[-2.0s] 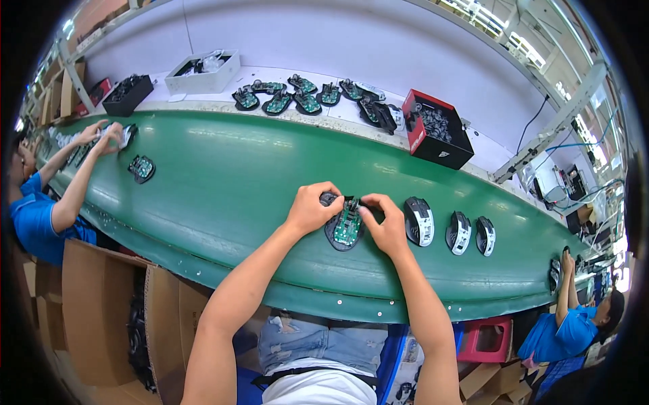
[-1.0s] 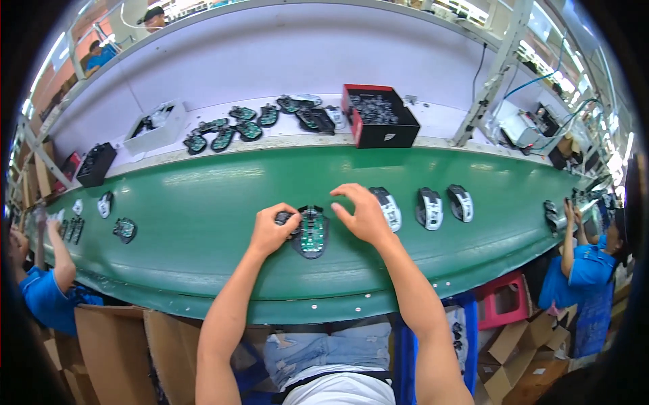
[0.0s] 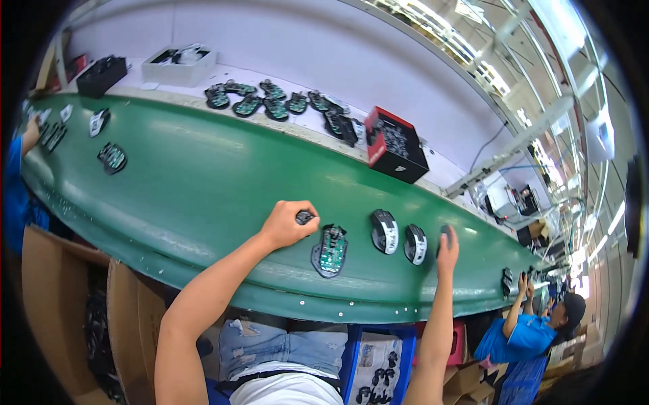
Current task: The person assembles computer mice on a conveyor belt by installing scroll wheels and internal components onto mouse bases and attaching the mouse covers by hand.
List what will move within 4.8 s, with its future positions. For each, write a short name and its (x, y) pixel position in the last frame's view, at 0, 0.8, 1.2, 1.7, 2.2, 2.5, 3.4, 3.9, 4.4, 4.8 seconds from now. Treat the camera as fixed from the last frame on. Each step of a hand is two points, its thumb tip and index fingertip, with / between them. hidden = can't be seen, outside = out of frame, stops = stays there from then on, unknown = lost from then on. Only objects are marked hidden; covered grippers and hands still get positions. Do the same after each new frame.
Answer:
black mouse base with green circuit board: (330, 252) (330, 252) (330, 252) (330, 252) (330, 252) (330, 252) (330, 252) (330, 252) (340, 261) (347, 268)
black and silver mouse cover: (446, 238) (338, 244) (342, 247) (364, 241) (354, 246) (347, 248) (347, 245) (347, 249) (362, 249) (350, 260)
handful of black scroll wheels: (304, 217) (308, 218) (309, 213) (308, 215) (308, 216) (309, 217) (321, 209) (307, 213) stops
right hand: (443, 237)/(447, 228) (331, 252)/(355, 224) (340, 255)/(356, 221) (362, 246)/(374, 216) (351, 250)/(367, 225) (350, 263)/(345, 234) (357, 251)/(347, 238) (359, 232)/(361, 209) (357, 262)/(371, 233) (344, 270)/(360, 240)

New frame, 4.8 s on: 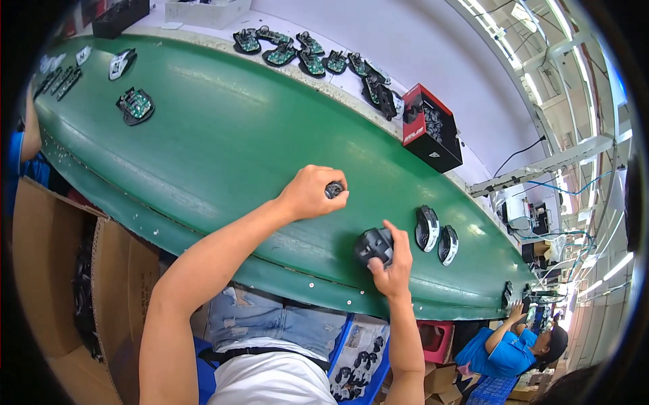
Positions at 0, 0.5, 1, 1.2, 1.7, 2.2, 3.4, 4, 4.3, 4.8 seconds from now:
black mouse base with green circuit board: (369, 253) (361, 273) (374, 251) (374, 251) (374, 251) hidden hidden hidden hidden hidden
black and silver mouse cover: (376, 246) (363, 267) (387, 242) (383, 242) (378, 241) (387, 239) (406, 231) (423, 247) stops
black and silver mouse cover: (447, 245) (447, 245) (447, 245) (447, 245) (447, 245) (447, 245) (447, 245) (463, 247) (399, 211) (352, 187)
handful of black scroll wheels: (334, 189) (332, 189) (332, 192) (331, 194) (330, 194) (332, 192) (329, 197) (327, 193) (318, 162) (284, 130)
right hand: (363, 254)/(386, 224) (354, 275)/(369, 260) (391, 229)/(397, 211) (388, 246)/(391, 221) (391, 215)/(384, 203) (384, 242)/(386, 226) (394, 226)/(405, 217) (460, 245)/(469, 239) (396, 222)/(412, 192) (342, 197)/(350, 175)

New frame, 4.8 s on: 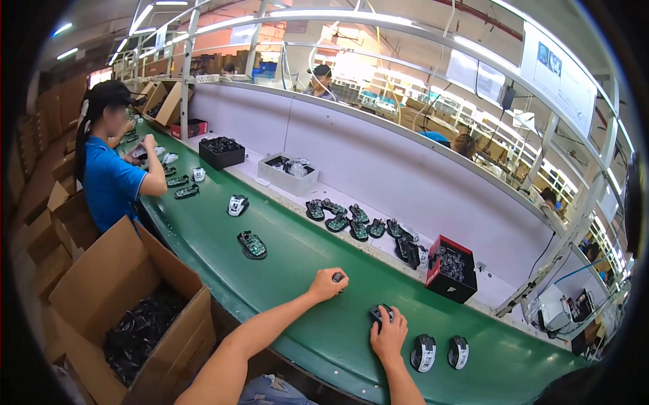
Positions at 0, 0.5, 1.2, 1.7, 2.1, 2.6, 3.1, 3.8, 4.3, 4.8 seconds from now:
black and silver mouse cover: (381, 316) (388, 320) (395, 319) (407, 321) stops
black mouse base with green circuit board: (251, 245) (251, 245) (303, 277) (345, 328) (360, 328) (366, 325) stops
handful of black scroll wheels: (338, 276) (243, 211) (309, 248) (353, 289) (349, 293) (363, 314) (359, 317) (345, 286) (341, 281) (281, 236)
black scroll wheel: hidden hidden hidden hidden hidden hidden hidden (358, 284) (325, 250) (298, 246)
left hand: (347, 277)/(344, 277) (248, 214)/(243, 211) (314, 249)/(311, 246) (365, 291)/(362, 292) (361, 294)/(362, 296) (375, 314)/(373, 317) (369, 305)/(370, 313) (356, 290)/(354, 289) (350, 281)/(349, 278) (289, 231)/(286, 229)
right hand: (376, 326)/(382, 309) (376, 323)/(387, 307) (378, 325)/(389, 310) (341, 335)/(349, 313) (358, 332)/(365, 317) (365, 326)/(379, 317) (368, 325)/(375, 314) (372, 326)/(374, 318) (366, 326)/(373, 328) (370, 327)/(377, 331)

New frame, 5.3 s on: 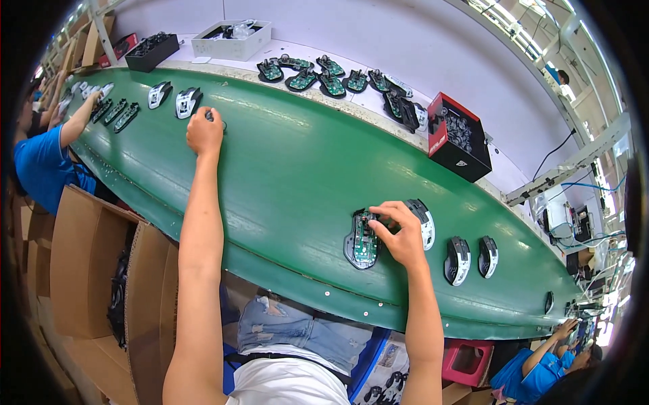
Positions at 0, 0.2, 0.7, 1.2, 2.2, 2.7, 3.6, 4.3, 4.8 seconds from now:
black and silver mouse cover: (421, 223) (421, 223) (421, 223) (421, 223) (421, 223) (421, 223) (434, 230) (378, 230) (354, 223)
handful of black scroll wheels: (210, 115) (219, 117) (277, 132) (347, 201) (348, 193) (346, 189) (343, 182) (351, 185) (364, 187)
left hand: (214, 107)/(208, 107) (223, 113)/(218, 113) (283, 132)/(280, 128) (351, 205)/(350, 199) (353, 204)/(353, 201) (336, 181)/(332, 177) (345, 185)/(342, 179) (355, 187)/(353, 183) (365, 186)/(362, 182)
right hand: (372, 226)/(375, 209) (372, 224)/(374, 211) (369, 225)/(374, 202) (367, 230)/(373, 215) (367, 226)/(370, 211) (443, 226)/(452, 215) (422, 238)/(437, 209) (373, 235)/(393, 214) (388, 226)/(395, 207)

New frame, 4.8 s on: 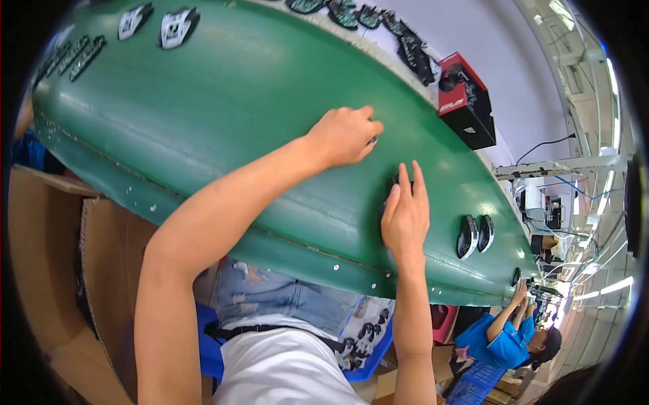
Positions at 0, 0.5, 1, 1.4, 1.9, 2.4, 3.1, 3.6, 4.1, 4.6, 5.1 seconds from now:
black and silver mouse cover: (396, 197) (397, 222) (406, 213) (403, 212) (407, 209) (416, 218) (413, 216) (404, 208) (406, 212) (405, 215) (430, 227)
handful of black scroll wheels: (372, 140) (371, 138) (380, 141) (373, 141) (374, 135) (365, 142) (357, 147) (343, 142) (351, 149) (352, 153) (353, 156)
left hand: (373, 139)/(369, 134) (371, 145)/(367, 137) (377, 146)/(374, 138) (375, 147)/(374, 139) (373, 142)/(374, 136) (371, 149)/(367, 144) (365, 152)/(365, 146) (355, 147)/(354, 143) (362, 155)/(362, 150) (362, 159)/(363, 153) unknown
right hand: (396, 187)/(405, 167) (400, 173)/(405, 151) (424, 166)/(414, 153) (421, 172)/(413, 160) (409, 181)/(411, 167) (411, 226)/(420, 198) (403, 223)/(433, 197) (393, 216)/(421, 200) (406, 212)/(419, 207) (398, 215)/(419, 207) (439, 221)/(434, 207)

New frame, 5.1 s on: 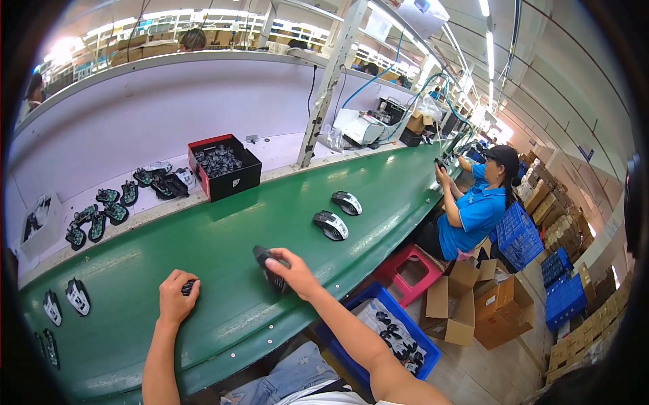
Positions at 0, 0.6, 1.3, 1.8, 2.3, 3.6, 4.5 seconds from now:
black and silver mouse cover: (270, 267) (278, 268) (282, 275) (281, 285) (282, 287) (301, 251) (301, 251)
right hand: (267, 258)/(264, 251) (281, 247)/(263, 251) (270, 256)/(265, 256) (262, 253)/(267, 271) (258, 256)/(271, 268) (196, 303)/(191, 271) (196, 302)/(189, 274)

